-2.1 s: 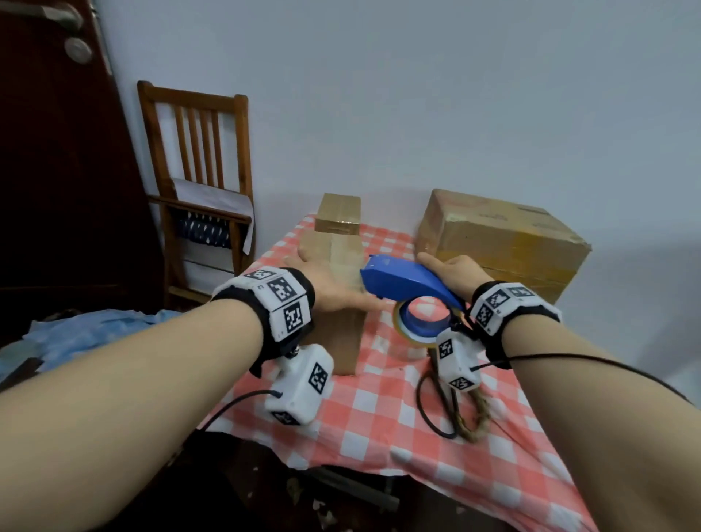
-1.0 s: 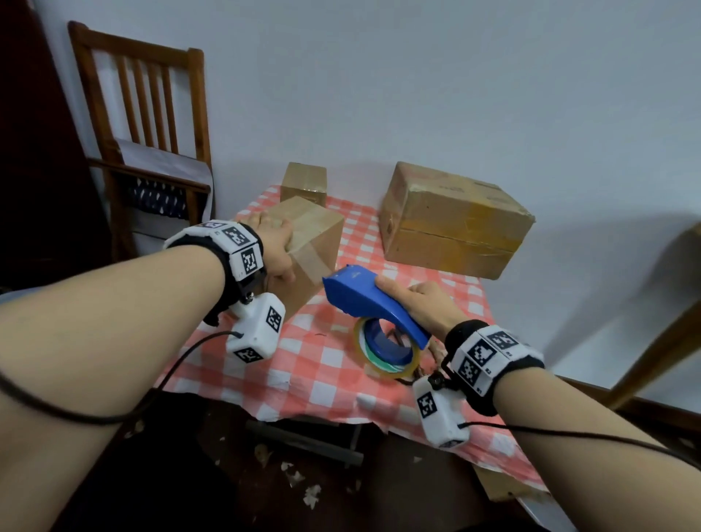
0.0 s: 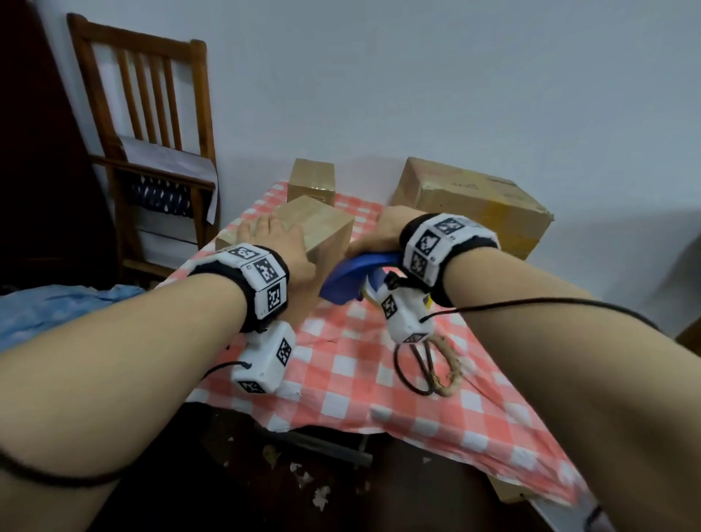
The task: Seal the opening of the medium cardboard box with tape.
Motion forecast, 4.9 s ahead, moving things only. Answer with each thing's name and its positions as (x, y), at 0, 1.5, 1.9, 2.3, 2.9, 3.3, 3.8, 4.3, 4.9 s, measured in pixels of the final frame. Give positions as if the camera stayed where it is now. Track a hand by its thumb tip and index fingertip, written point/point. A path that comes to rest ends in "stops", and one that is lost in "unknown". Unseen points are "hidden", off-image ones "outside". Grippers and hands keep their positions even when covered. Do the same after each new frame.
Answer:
medium cardboard box: (307, 247) (308, 265) (304, 266) (306, 276) (303, 279) (303, 280) (314, 260) stops
blue tape dispenser: (359, 277) hidden hidden hidden hidden hidden (442, 318) stops
left hand: (310, 267)/(289, 229) (299, 283)/(257, 215) (303, 289)/(262, 221) (299, 276)/(276, 217) (301, 279)/(273, 221) (313, 286)/(280, 230) (302, 277)/(266, 217) (301, 278)/(267, 217) (300, 283)/(288, 270)
right hand: (348, 253)/(374, 252) (295, 270)/(281, 250) (297, 296)/(276, 228) (314, 289)/(292, 211) (319, 288)/(291, 204) (308, 280)/(287, 220) (321, 267)/(305, 248) (324, 267)/(315, 263) (335, 268)/(341, 232)

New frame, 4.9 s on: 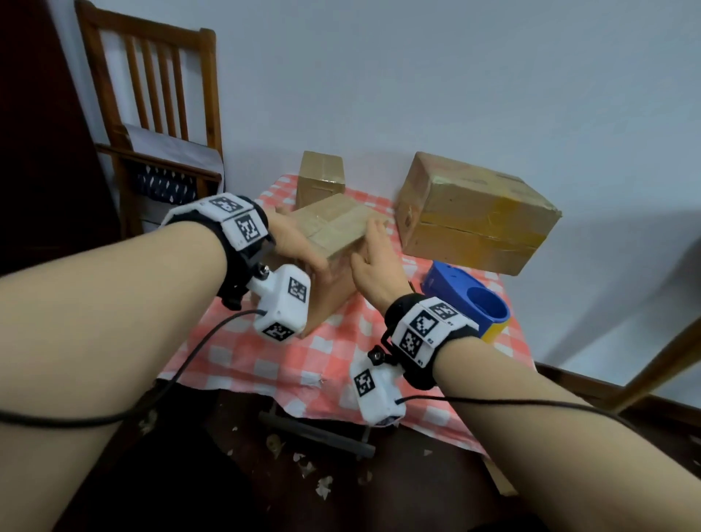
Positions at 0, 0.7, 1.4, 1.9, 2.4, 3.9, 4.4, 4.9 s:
medium cardboard box: (329, 250) (335, 250) (329, 249) (331, 248) (329, 246) (371, 275) (371, 283) (376, 287)
left hand: (315, 272)/(303, 259) (349, 284)/(290, 238) (332, 272)/(281, 223) (330, 274)/(276, 203) (333, 267)/(277, 198) (386, 319)/(369, 258) (378, 334)/(368, 253) (378, 336)/(364, 253)
right hand: (349, 259)/(354, 224) (312, 320)/(336, 263) (323, 288)/(355, 243) (316, 328)/(332, 284) (333, 291)/(347, 259) (395, 264)/(387, 271) (386, 282)/(394, 271) (412, 286)/(398, 292)

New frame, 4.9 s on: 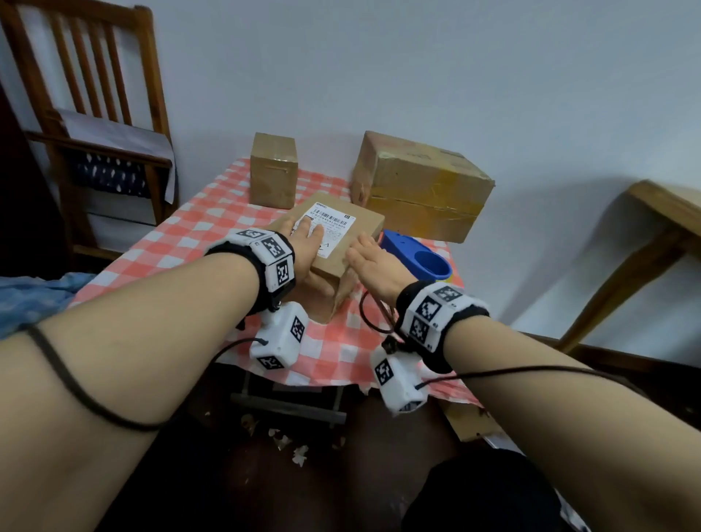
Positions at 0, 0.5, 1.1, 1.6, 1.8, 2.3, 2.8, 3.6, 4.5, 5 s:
medium cardboard box: (329, 250) (313, 231) (330, 235) (335, 235) stops
left hand: (332, 294)/(316, 222) (337, 253)/(322, 195) (346, 241)/(324, 200) (342, 245)/(334, 211) (340, 246)/(330, 215) (345, 248)/(334, 216) (355, 231)/(326, 234) (354, 223)/(341, 238) (353, 237)/(325, 241) (352, 236)/(326, 240)
right hand: (359, 245)/(348, 254) (327, 208)/(324, 208) (341, 235)/(329, 221) (353, 242)/(348, 224) (350, 237)/(348, 223) (342, 234)/(347, 226) (374, 241)/(351, 225) (367, 238)/(350, 226) (368, 243)/(356, 222) (394, 244)/(359, 221)

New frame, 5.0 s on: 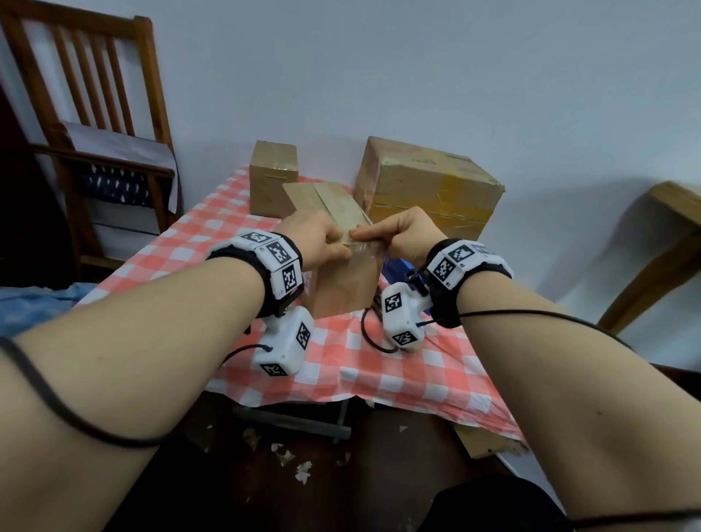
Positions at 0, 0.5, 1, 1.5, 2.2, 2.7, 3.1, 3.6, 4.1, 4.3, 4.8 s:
medium cardboard box: (337, 250) (320, 236) (317, 231) (301, 216) (281, 210) (295, 263) (295, 263) (308, 216) (335, 186) (341, 172) (338, 185)
left hand: (351, 252)/(323, 255) (346, 235)/(279, 199) (301, 235)/(244, 189) (253, 148)/(235, 146) (257, 201)/(260, 197) (278, 194)/(276, 228) (271, 235)/(271, 247) (295, 205)/(292, 190) (321, 163)/(321, 172) (323, 153)/(329, 148) (279, 173)/(288, 164)
right hand: (396, 258)/(358, 235) (358, 232)/(351, 241) (356, 239)/(347, 235) (332, 244)/(335, 216) (309, 217)/(312, 202) (323, 214)/(322, 246) (322, 250)/(316, 257) (322, 214)/(320, 199) (346, 167)/(346, 189) (356, 159)/(357, 181) (325, 174)/(331, 170)

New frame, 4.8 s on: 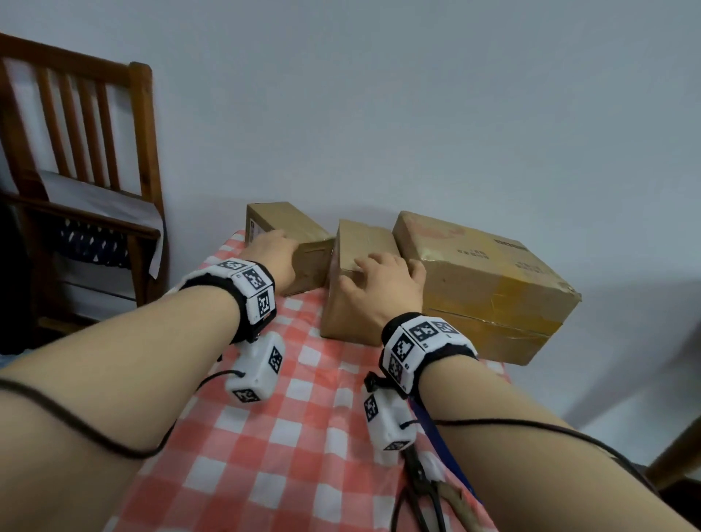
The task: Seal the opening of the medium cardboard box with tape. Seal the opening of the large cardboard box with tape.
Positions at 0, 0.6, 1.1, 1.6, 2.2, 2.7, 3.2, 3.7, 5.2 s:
medium cardboard box: (359, 280) (355, 278) (336, 254) (340, 257) (328, 258) (330, 240) stops
small cardboard box: (290, 243) (270, 240) (249, 244) (248, 257) (243, 240) stops
large cardboard box with yellow tape: (484, 287) (484, 287) (484, 287) (484, 287) (484, 287) (482, 290) (480, 294) (513, 278) (164, 388)
left hand: (281, 263)/(295, 247) (274, 280)/(288, 231) (261, 263)/(248, 235) (244, 273)/(234, 269) (353, 262)/(351, 241) (448, 265)/(439, 243) (452, 254)/(429, 240) (480, 227)/(450, 186) (376, 482)/(380, 408)
right hand: (344, 273)/(352, 263) (315, 279)/(360, 267) (318, 253)/(338, 237) (324, 241)/(354, 222) (455, 282)/(442, 272) (560, 318)/(575, 297) (575, 297)/(578, 306) (683, 288)/(669, 305) (378, 443)/(376, 406)

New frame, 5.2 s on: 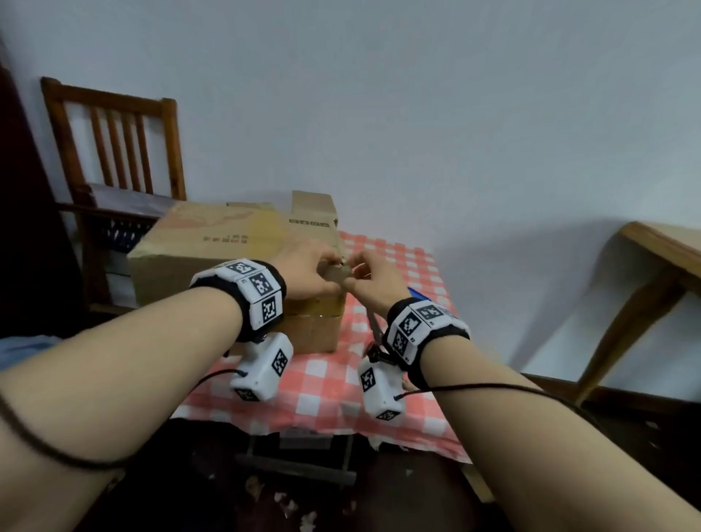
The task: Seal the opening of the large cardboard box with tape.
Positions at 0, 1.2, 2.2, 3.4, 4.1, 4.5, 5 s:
blue tape dispenser: (418, 295) (418, 295) (418, 295) (418, 295) (416, 316) (414, 316) (426, 310)
black scissors with twine-wrapped handle: (377, 335) (377, 335) (377, 335) (377, 335) (389, 360) (382, 351) (380, 330)
left hand: (341, 288)/(344, 266) (347, 276)/(343, 253) (352, 282)/(347, 257) (363, 270)/(338, 275) (407, 342)/(408, 339) (412, 388)/(402, 379) (409, 383)/(401, 372)
right hand: (344, 281)/(343, 268) (350, 270)/(355, 268) (347, 285)/(341, 244) (398, 311)/(393, 304) (439, 334)/(442, 320) (429, 329)/(430, 330) (441, 325)/(437, 323)

